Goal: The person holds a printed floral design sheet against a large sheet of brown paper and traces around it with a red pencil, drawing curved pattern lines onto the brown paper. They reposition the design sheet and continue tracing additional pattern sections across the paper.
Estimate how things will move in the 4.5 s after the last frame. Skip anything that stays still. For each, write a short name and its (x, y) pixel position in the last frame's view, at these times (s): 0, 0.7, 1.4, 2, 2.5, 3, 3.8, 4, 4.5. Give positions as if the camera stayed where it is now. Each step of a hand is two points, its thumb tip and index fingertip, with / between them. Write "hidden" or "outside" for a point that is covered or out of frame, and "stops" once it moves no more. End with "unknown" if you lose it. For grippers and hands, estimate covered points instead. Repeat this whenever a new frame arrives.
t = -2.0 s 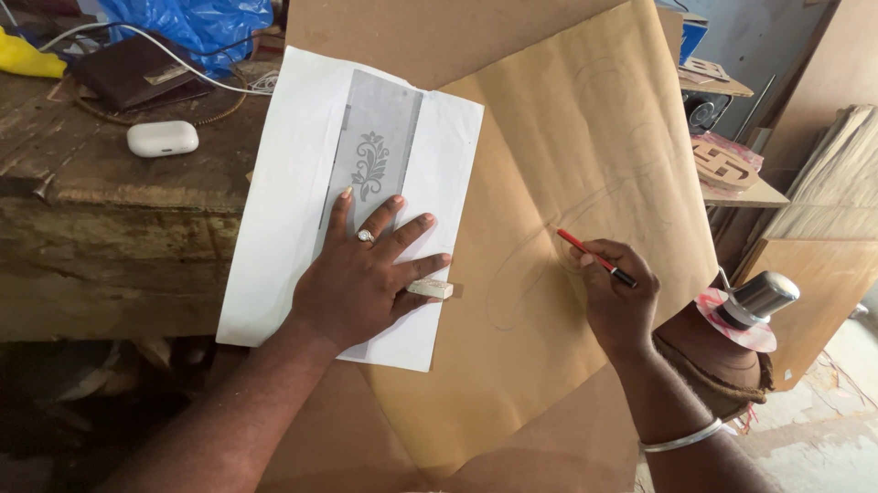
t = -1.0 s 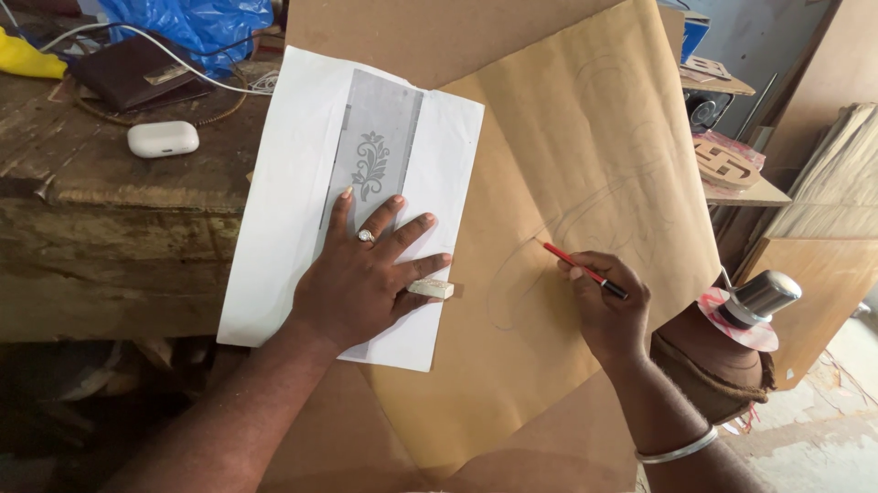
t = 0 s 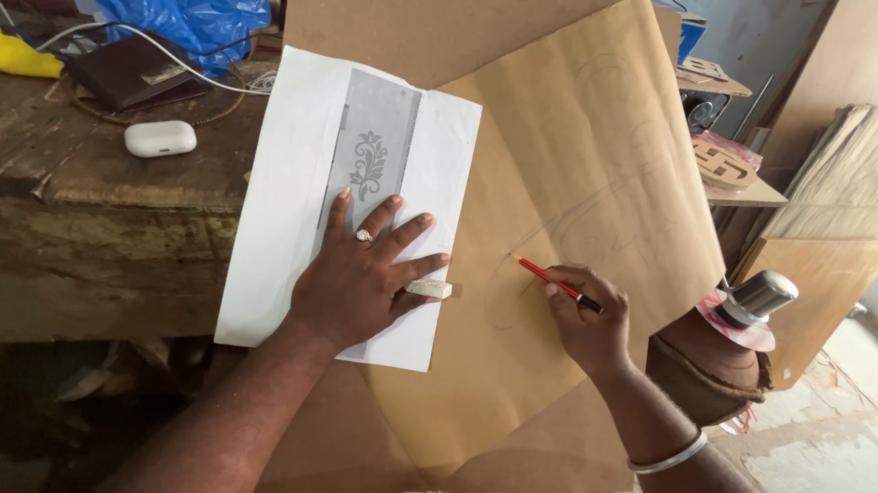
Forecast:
red pencil: (557, 283) (548, 292) (554, 287) (549, 287) (449, 285) (601, 229) (582, 222) (582, 217) (567, 219)
white eraser: (429, 289) (429, 288) (429, 288) (430, 289) (421, 291) (553, 233) (554, 235) (554, 233) (542, 235)
right hand: (557, 281)/(557, 272) (546, 292)/(546, 281) (546, 290)/(547, 281) (543, 301)/(535, 289) (439, 309)/(433, 296) (567, 245)/(570, 234) (548, 243)/(564, 226) (543, 239)/(560, 223) (530, 242)/(547, 231)

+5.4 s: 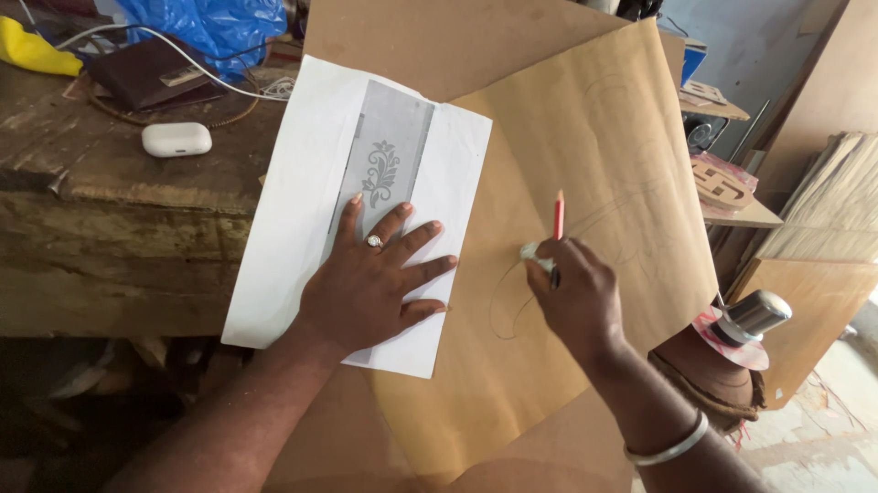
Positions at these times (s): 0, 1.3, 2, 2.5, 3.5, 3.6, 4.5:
red pencil: (557, 238) (564, 236) (574, 231) (555, 241) (541, 249) (550, 246) (610, 243)
white eraser: (536, 255) (542, 252) (549, 247) (535, 259) (522, 269) (529, 264) (577, 254)
right hand: (527, 262)/(540, 252) (535, 256)/(550, 246) (541, 251)/(557, 244) (528, 262)/(544, 253) (516, 272)/(529, 264) (521, 269)/(532, 260) (571, 264)/(591, 254)

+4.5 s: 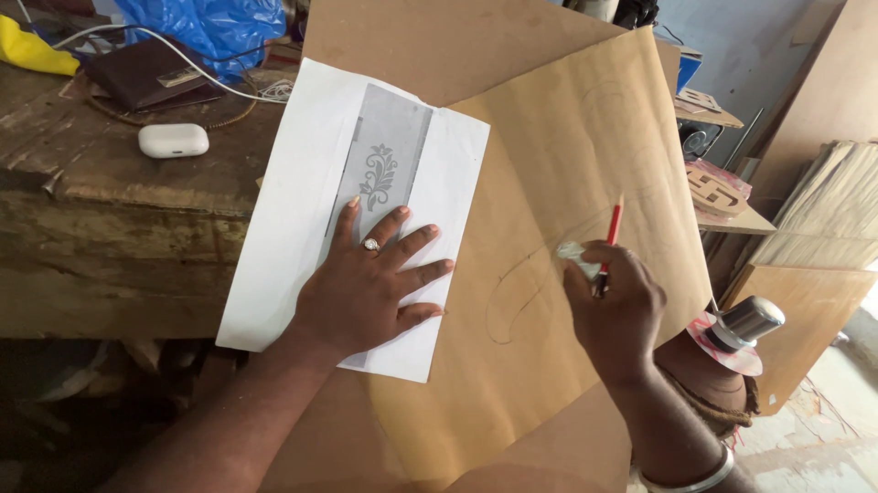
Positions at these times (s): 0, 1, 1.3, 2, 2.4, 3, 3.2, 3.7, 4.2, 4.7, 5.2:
red pencil: (609, 245) (584, 223) (535, 253) (458, 294) (504, 278) (522, 374) (523, 359) (465, 385) (479, 412) (494, 419) (481, 404)
white eraser: (576, 256) (559, 241) (505, 275) (433, 310) (436, 305) (434, 297) (434, 297) (434, 296) (437, 296) (438, 298) (466, 328)
white sheet with printed floral design: (358, 219) (359, 218) (361, 217) (356, 228) (364, 233) (362, 231) (361, 232) (359, 230) (363, 232) (364, 235) (403, 295)
left hand: (440, 315)/(444, 267) (439, 315)/(446, 264) (442, 313)/(453, 249) (430, 325)/(451, 276) (436, 324)/(445, 275) (435, 316)/(440, 268) (434, 317)/(440, 268) (432, 314)/(438, 266) (434, 313)/(434, 265) (435, 314)/(434, 268) (476, 343)/(463, 304)
right hand: (569, 266)/(589, 256) (548, 247)/(562, 236) (503, 284)/(514, 268) (437, 328)/(444, 314) (470, 318)/(485, 295) (499, 420)/(505, 387) (507, 400)/(513, 368) (468, 446)/(454, 399) (466, 443)/(471, 428) (481, 436)/(485, 432) (463, 441)/(468, 409)

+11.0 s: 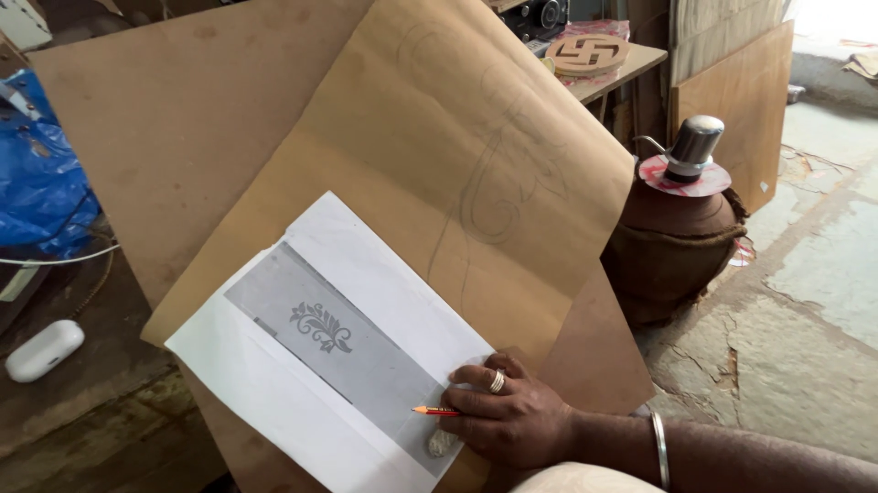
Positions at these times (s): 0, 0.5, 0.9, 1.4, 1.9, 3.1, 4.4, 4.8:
red pencil: (453, 412) (449, 414) (450, 420) (450, 422) (457, 387) (537, 304) (483, 199) (469, 272)
white eraser: (440, 441) (440, 441) (440, 441) (427, 438) (414, 436) (282, 400) (211, 360) (214, 358)
white sheet with printed floral design: (346, 356) (339, 355) (343, 361) (343, 358) (344, 360) (270, 360) (199, 318) (218, 317)
large brown paper sheet: (418, 246) (418, 246) (418, 246) (418, 246) (418, 246) (398, 254) (404, 249) (410, 282)
right hand: (462, 434)/(450, 423) (469, 436)/(450, 423) (464, 439)/(441, 424) (460, 448)/(441, 431) (456, 446)/(439, 398) (489, 390)/(523, 287) (479, 215)/(467, 202) (454, 328)/(454, 261)

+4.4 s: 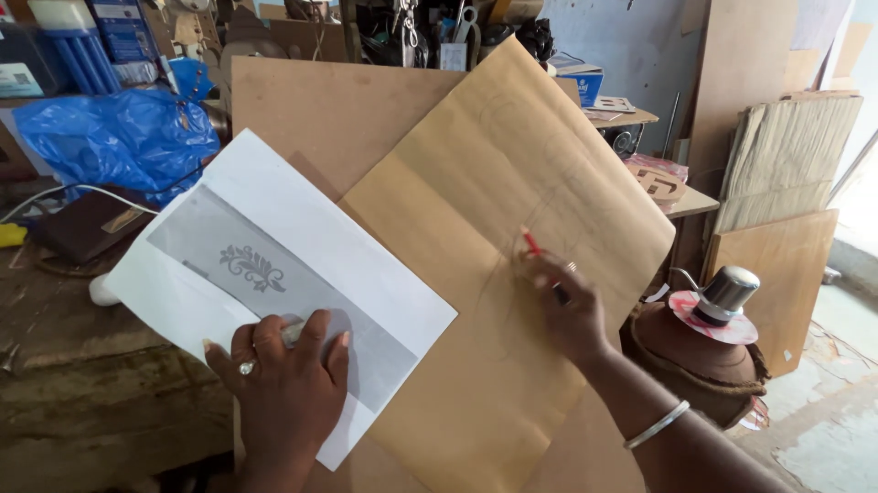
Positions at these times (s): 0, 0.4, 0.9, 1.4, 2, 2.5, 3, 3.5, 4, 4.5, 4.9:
red pencil: (545, 266) (519, 325) (525, 341) (540, 329) (555, 325) (555, 326) (555, 328) (559, 323) (554, 321) (550, 325) (543, 332)
white sheet with printed floral design: (283, 294) (301, 299) (302, 301) (298, 297) (306, 296) (312, 297) (310, 296) (303, 298) (294, 297) stops
large brown paper sheet: (471, 288) (477, 315) (473, 328) stops
left hand: (343, 342)/(319, 318) (346, 342)/(325, 314) (346, 341)/(320, 313) (342, 339)/(315, 305) (348, 338)/(321, 302) (352, 337)/(322, 308) (353, 328)/(320, 305) (350, 332)/(312, 299) (344, 331)/(307, 302) stops
right hand: (538, 278)/(530, 264) (491, 372)/(509, 311) (495, 379)/(514, 321) (536, 330)/(527, 312) (549, 331)/(545, 318) (552, 326)/(547, 314) (552, 329)/(550, 316) (555, 327)/(552, 314) (552, 325)/(548, 312) (548, 328)/(544, 317) (540, 333)/(537, 322)

